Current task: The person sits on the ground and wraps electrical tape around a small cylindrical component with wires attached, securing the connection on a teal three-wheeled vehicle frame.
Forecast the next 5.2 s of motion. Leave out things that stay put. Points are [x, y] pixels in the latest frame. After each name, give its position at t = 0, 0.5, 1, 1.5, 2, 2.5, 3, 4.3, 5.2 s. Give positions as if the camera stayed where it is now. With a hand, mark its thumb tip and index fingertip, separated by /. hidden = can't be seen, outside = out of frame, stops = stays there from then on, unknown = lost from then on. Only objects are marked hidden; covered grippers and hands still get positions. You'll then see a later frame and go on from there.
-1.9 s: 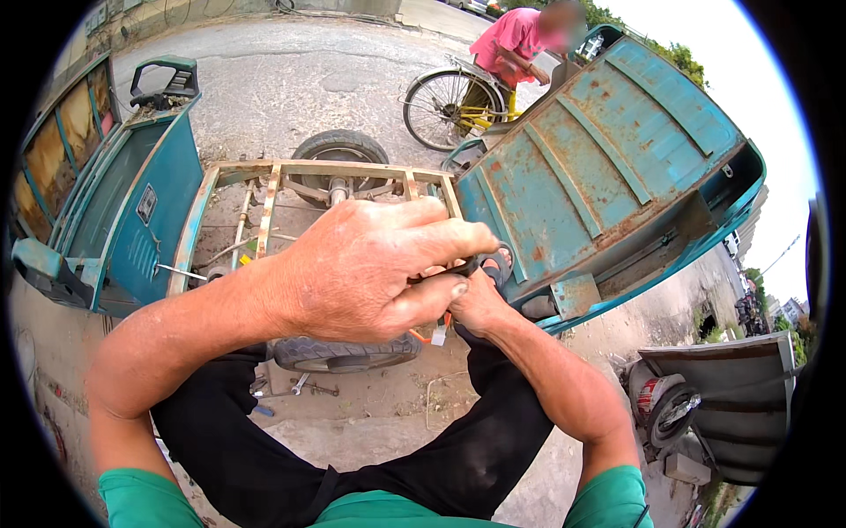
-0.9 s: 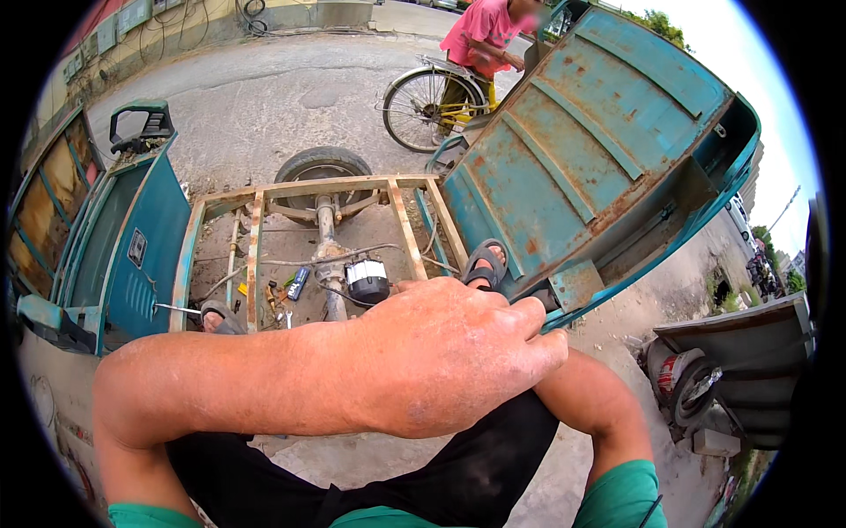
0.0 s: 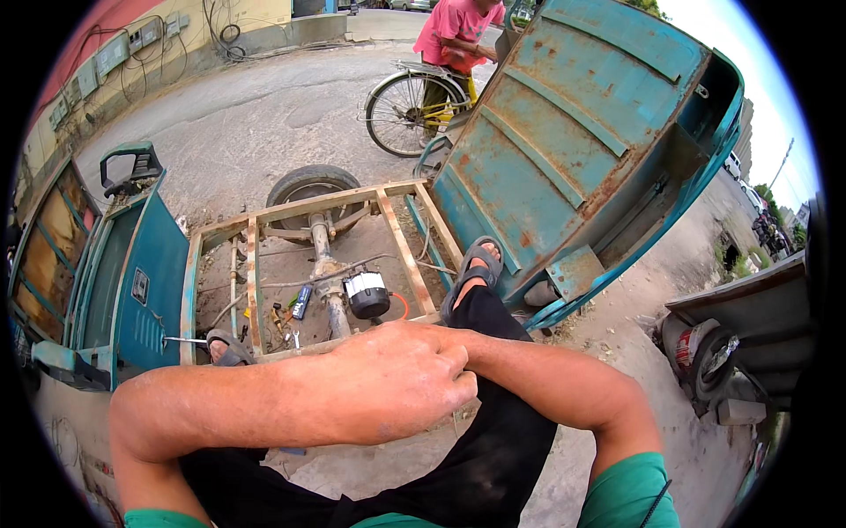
left hand: [431, 399]/[459, 377] [532, 315]/[563, 280] [334, 415]/[366, 406] [325, 382]/[356, 364] [341, 367]/[368, 355] [341, 353]/[381, 334] [295, 247]/[327, 212] [276, 278]/[310, 256] [332, 237]/[347, 154]
right hand: [374, 350]/[375, 347] [376, 368]/[375, 362] [369, 340]/[374, 342] [376, 318]/[380, 327] [383, 325]/[388, 332] [379, 343]/[384, 344] [376, 352]/[386, 357] [379, 357]/[387, 358] [383, 363]/[386, 363]

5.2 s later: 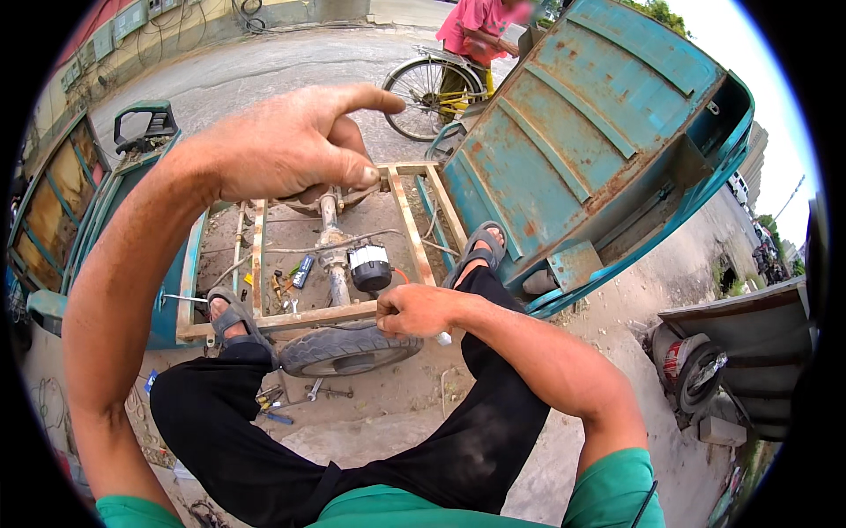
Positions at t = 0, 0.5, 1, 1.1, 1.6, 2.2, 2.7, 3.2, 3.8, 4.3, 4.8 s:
black and orange wire harness with white connector: [399, 319] [401, 319] [398, 289] [395, 280] [375, 297] [374, 305] [368, 295] [378, 295] [369, 306] [386, 285] [381, 297]
roll of black electrical tape: hidden hidden hidden hidden [298, 290] [298, 294] hidden hidden hidden [278, 286] [251, 270]
left hand: [368, 183]/[384, 115] [401, 147]/[408, 63] [324, 302]/[353, 267] [318, 304]/[337, 281] [333, 259]/[341, 264] [332, 269]/[337, 275] [328, 255]/[331, 262] [331, 253]/[336, 258] [330, 264]/[332, 269] [321, 262]/[326, 256] [160, 100]/[226, 54]
right hand: [385, 326]/[388, 328] [385, 324]/[387, 325] [382, 269]/[381, 278] [383, 262]/[381, 273] [361, 281]/[362, 292] [358, 290]/[362, 301] [362, 278]/[358, 287] [371, 270]/[357, 276] [361, 291]/[358, 298] [372, 266]/[365, 275] [368, 278]/[364, 288]

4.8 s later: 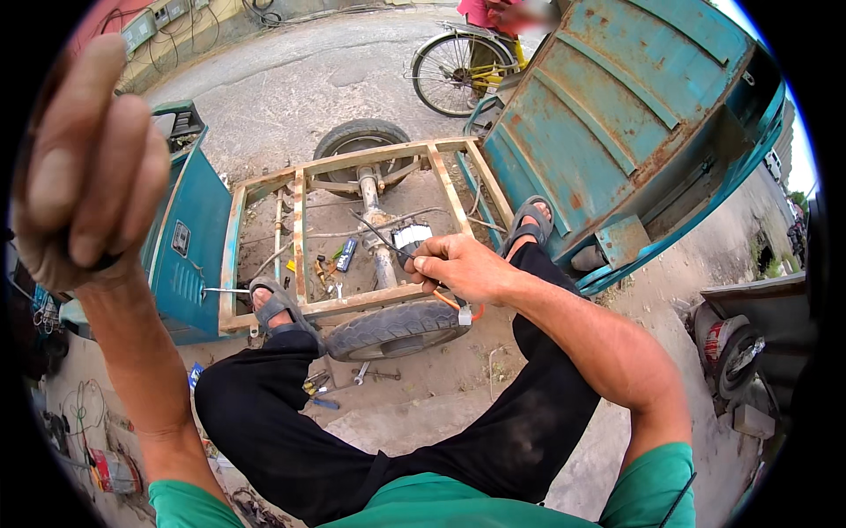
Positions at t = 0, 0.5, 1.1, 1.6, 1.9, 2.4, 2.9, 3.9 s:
black and orange wire harness with white connector: [431, 280] [433, 273] [422, 290] [420, 290] [422, 275] [430, 265] [415, 258] [409, 272]
roll of black electrical tape: [294, 262] [236, 236] [334, 280] [338, 288] [336, 272] [331, 267] [316, 255] hidden
left hand: [168, 89]/[242, 31] [282, 169]/[323, 146] [376, 248]/[383, 256] [379, 249]/[384, 260] [374, 229]/[377, 247] [365, 217]/[377, 226] [341, 203]/[354, 211] [393, 277]/[388, 272]
right hand: [417, 261]/[413, 271] [420, 258]/[415, 269] [407, 277]/[403, 286] [407, 283]/[405, 279] [408, 282]/[407, 264] [417, 280]/[418, 267] [431, 272]/[423, 252] [429, 280]/[428, 274]

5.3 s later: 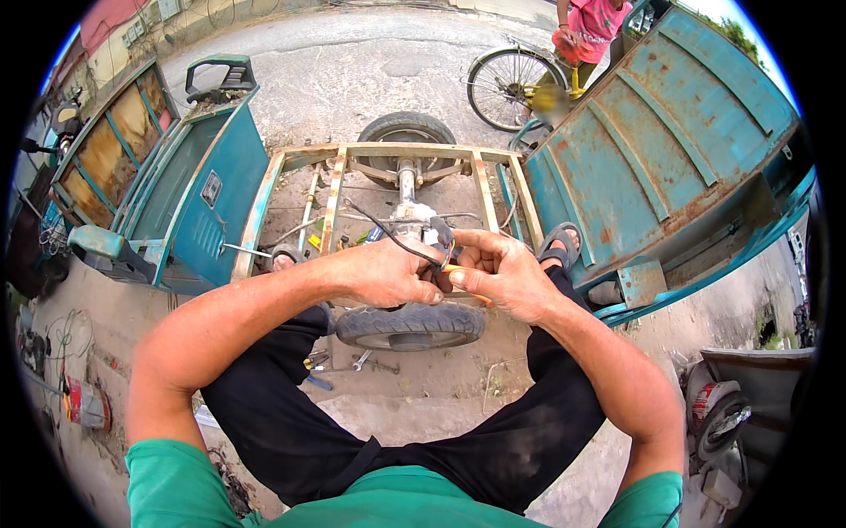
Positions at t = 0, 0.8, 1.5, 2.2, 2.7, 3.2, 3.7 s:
black and orange wire harness with white connector: [447, 269] [448, 290] [448, 293] [460, 248] [461, 253] [471, 244] [494, 246]
roll of black electrical tape: [430, 273] [382, 289] [370, 284] [362, 240] [360, 244] [386, 247] [438, 244]
left hand: [437, 301]/[434, 288] [447, 265]/[446, 269] [425, 267]/[425, 255] [409, 193]/[406, 188] [404, 194]/[402, 197] [396, 169]/[427, 206] [429, 195]/[451, 201]
right hand: [454, 276]/[452, 242] [452, 303]/[436, 304] [442, 315]/[443, 301] [457, 268]/[449, 262] [451, 264]/[470, 266] [442, 257]/[456, 260] [452, 265]/[466, 257]

